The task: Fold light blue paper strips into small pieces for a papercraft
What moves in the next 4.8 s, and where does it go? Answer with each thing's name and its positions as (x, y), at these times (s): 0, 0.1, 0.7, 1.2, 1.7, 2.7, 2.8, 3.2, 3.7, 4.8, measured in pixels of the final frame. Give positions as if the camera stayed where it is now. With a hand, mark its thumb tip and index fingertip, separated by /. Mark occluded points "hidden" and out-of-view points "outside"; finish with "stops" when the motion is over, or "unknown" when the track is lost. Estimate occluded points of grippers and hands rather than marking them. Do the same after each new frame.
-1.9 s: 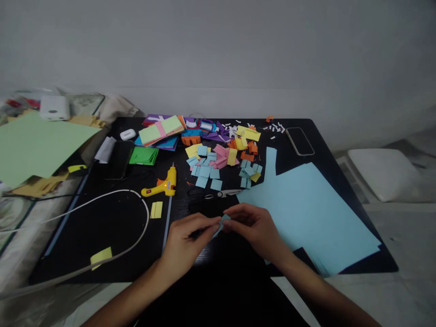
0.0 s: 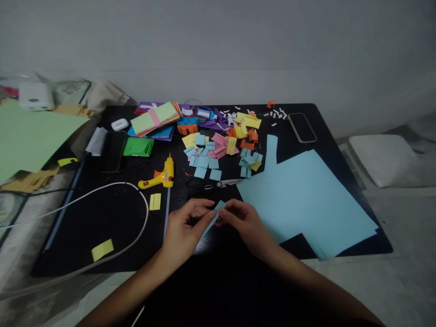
light blue paper strip: (211, 224) (211, 224) (202, 235) (208, 222) (208, 228) (216, 225) (214, 231) (214, 230) (211, 230) (202, 247)
left hand: (214, 212)/(214, 204) (215, 212)/(213, 205) (213, 200)/(208, 193) (206, 215)/(208, 216) (205, 225)/(211, 223) (218, 222)/(216, 230) (220, 222)/(218, 229) (221, 221)/(217, 232) (217, 219)/(214, 233) (222, 221)/(220, 230)
right hand: (219, 209)/(219, 212) (217, 210)/(222, 218) (209, 216)/(207, 216) (211, 223)/(214, 227) (219, 228)/(220, 227) (220, 214)/(221, 217) (218, 216)/(219, 218) (220, 218)/(220, 220) (222, 218)/(221, 214) (224, 227)/(221, 220)

